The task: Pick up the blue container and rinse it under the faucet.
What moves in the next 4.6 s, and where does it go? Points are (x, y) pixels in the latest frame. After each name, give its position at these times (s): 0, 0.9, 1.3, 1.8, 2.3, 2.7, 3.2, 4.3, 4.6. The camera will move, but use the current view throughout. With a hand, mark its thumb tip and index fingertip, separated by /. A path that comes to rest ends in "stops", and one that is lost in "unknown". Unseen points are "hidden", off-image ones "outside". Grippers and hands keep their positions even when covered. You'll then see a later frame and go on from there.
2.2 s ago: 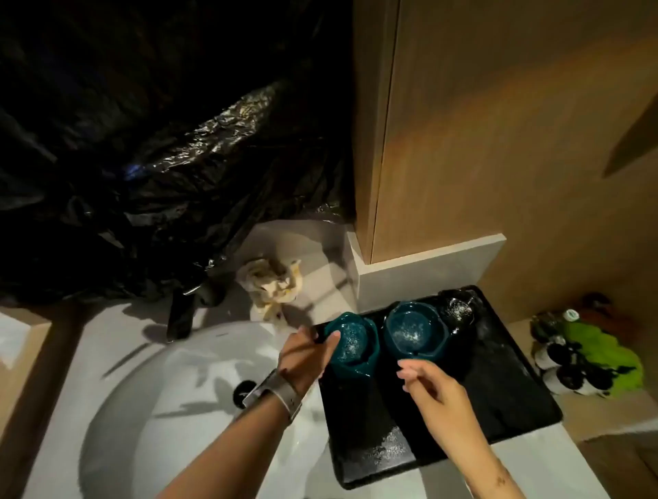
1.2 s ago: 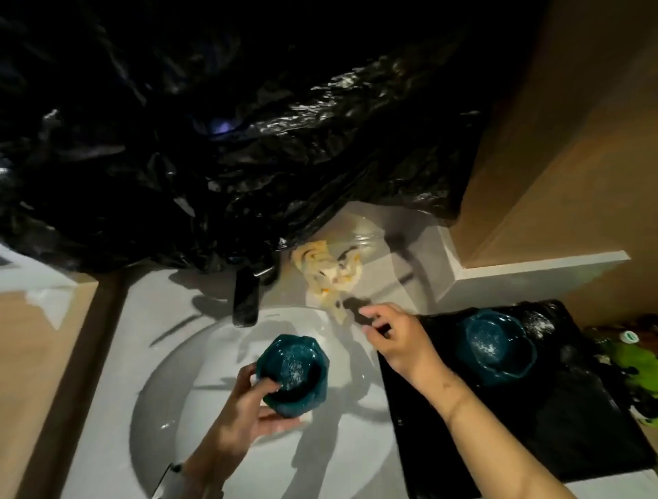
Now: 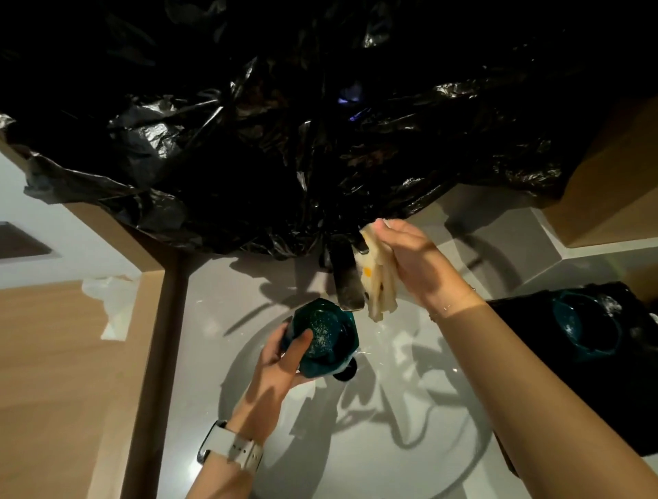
teal faceted ceramic bowl: (323, 337) (350, 344) (348, 346) (341, 344) (340, 351) (330, 344) (333, 350) (346, 347) (334, 347)
cream cloth with colored spots: (376, 273) (434, 342) (429, 355) (427, 383) (387, 355) (347, 344) (344, 360) (353, 345) (343, 343)
black faucet handle: (357, 240) (361, 222) stops
left hand: (314, 335)/(314, 316) (338, 339)/(342, 330) (336, 341)/(339, 329) (342, 337)/(335, 311) (334, 339)/(329, 318) (328, 326)/(329, 314) (328, 329)/(329, 317) (335, 335)/(337, 318) (325, 334)/(325, 317)
right hand: (371, 221)/(364, 243) (472, 330)/(451, 316) (467, 323)/(440, 313) (451, 345)/(418, 346) (389, 354)/(370, 334) (341, 347)/(327, 343) (339, 356)/(333, 361) (361, 347)/(350, 352) (336, 351)/(332, 364)

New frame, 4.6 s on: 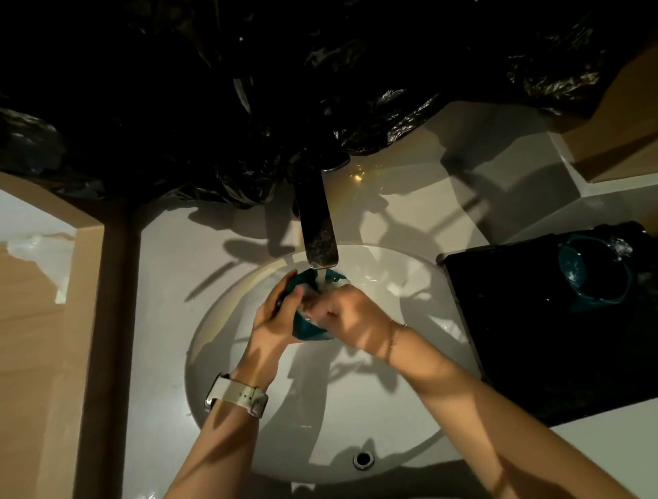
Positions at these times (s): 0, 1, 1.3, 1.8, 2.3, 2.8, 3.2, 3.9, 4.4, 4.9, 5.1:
cream cloth with colored spots: (321, 300) (316, 299) (325, 315) (348, 302) (350, 291) (342, 289) (334, 309) (337, 288) (331, 313) (339, 298) (337, 288)
left hand: (301, 291)/(302, 272) (300, 287)/(300, 267) (296, 296)/(298, 277) (299, 298)/(295, 276) (306, 297)/(298, 273) (299, 295)/(288, 271) (297, 288)/(284, 265) (305, 289)/(291, 278) (301, 277)/(302, 277) (305, 295)/(291, 292) (307, 280)/(303, 280)
right hand: (313, 310)/(309, 323) (319, 297)/(314, 301) (340, 307)/(318, 296) (353, 282)/(334, 298) (331, 297)/(338, 282) (330, 286)/(350, 283) (339, 282)/(320, 277) (335, 277)/(321, 272) (343, 298)/(324, 289) (338, 285)/(324, 285) (332, 277)/(317, 280)

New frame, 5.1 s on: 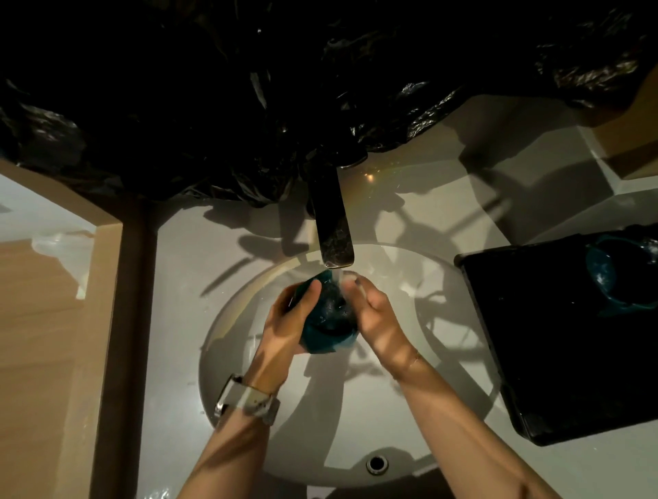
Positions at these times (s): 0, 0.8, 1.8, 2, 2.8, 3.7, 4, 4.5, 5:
teal faceted ceramic bowl: (326, 312) (324, 302) (332, 300) (339, 293) (348, 296) (331, 305) (329, 315) (332, 323) (323, 312)
cream cloth with colored spots: (352, 288) (357, 300) (365, 308) (370, 302) (374, 295) (356, 294) (330, 292) (336, 303) (347, 297)
left hand: (321, 280)/(316, 279) (312, 284)/(314, 279) (311, 270)/(317, 274) (323, 264)/(324, 267) (362, 315)/(340, 314) (319, 280)/(331, 284) (316, 283)/(333, 287) (305, 298)/(337, 298) (300, 286)/(313, 285)
right hand: (346, 277)/(331, 280) (353, 286)/(332, 282) (365, 290)/(345, 285) (364, 281)/(347, 279) (372, 260)/(346, 277) (353, 270)/(335, 279) (324, 279)/(309, 281) (341, 313)/(337, 305) (349, 305)/(350, 318)

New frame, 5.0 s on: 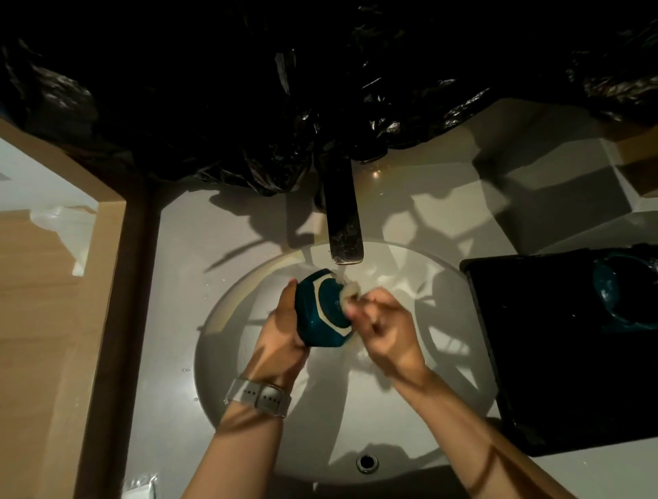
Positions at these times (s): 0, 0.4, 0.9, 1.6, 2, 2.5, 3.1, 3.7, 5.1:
teal faceted ceramic bowl: (324, 309) (325, 314) (330, 306) (324, 312) (327, 296) (333, 300) (344, 293) (328, 300) (309, 307)
cream cloth with colored spots: (350, 295) (351, 309) (341, 315) (351, 315) (356, 312) (362, 334) (379, 298) (364, 311) (336, 302)
left hand: (302, 280)/(316, 280) (299, 282)/(322, 284) (306, 273)/(332, 277) (299, 278)/(323, 284) (303, 267)/(326, 274) (329, 283)/(333, 281) (334, 276)/(343, 274) (305, 276)/(332, 279) (300, 283)/(298, 289)
right hand: (351, 304)/(351, 316) (348, 320)/(340, 327) (332, 318)/(330, 310) (333, 262)/(322, 280) (344, 271)/(338, 269) (357, 266)/(342, 267) (359, 275)/(356, 261) (361, 261)/(343, 268) (337, 320)/(334, 320)

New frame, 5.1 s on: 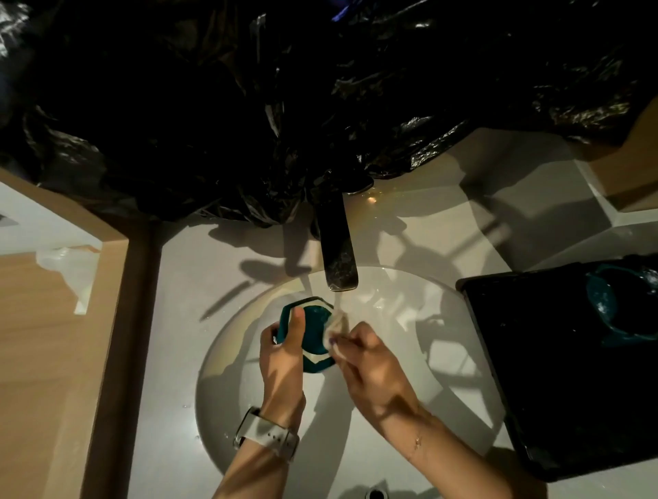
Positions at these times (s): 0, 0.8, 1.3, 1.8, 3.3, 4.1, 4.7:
teal faceted ceramic bowl: (308, 334) (329, 325) (338, 322) (338, 319) (324, 340) (340, 353) (332, 356)
cream cloth with colored spots: (335, 328) (367, 352) (355, 353) (371, 316) (332, 327) (358, 355) (346, 354)
left hand: (298, 310)/(297, 316) (342, 323)/(321, 295) (355, 352)/(341, 307) (313, 305)/(337, 298) (316, 328)/(322, 315) (337, 335)/(343, 325) (323, 339)/(332, 335)
right hand: (337, 346)/(334, 346) (366, 291)/(345, 307) (343, 299)/(338, 315) (351, 307)/(356, 293) (336, 332)/(319, 324) (343, 356)/(348, 384) (339, 380)/(340, 385)

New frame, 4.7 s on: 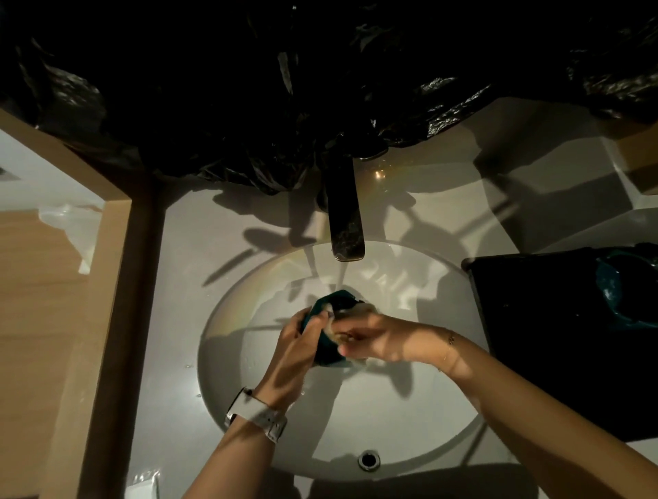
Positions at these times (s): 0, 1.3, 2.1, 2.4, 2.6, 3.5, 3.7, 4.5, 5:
teal faceted ceramic bowl: (333, 327) (340, 306) (339, 309) (333, 306) (331, 308) (333, 305) (333, 306) (339, 303) (349, 304)
cream cloth with colored spots: (347, 325) (346, 317) (350, 297) (344, 301) (345, 293) (345, 299) (338, 301) (353, 295) (363, 298)
left hand: (325, 310)/(334, 307) (324, 271)/(360, 282) (326, 271)/(338, 262) (324, 271)/(349, 280) (318, 270)/(335, 259) (319, 274)/(336, 265) (316, 265)/(353, 280) (332, 284)/(323, 254) (346, 278)/(342, 258)
right hand: (339, 350)/(340, 354) (340, 314)/(334, 299) (331, 264)/(318, 275) (324, 283)/(318, 283) (326, 268)/(314, 273) (325, 280)/(315, 277) (324, 288)/(319, 280) (334, 263)/(319, 278) (338, 262)/(329, 276)

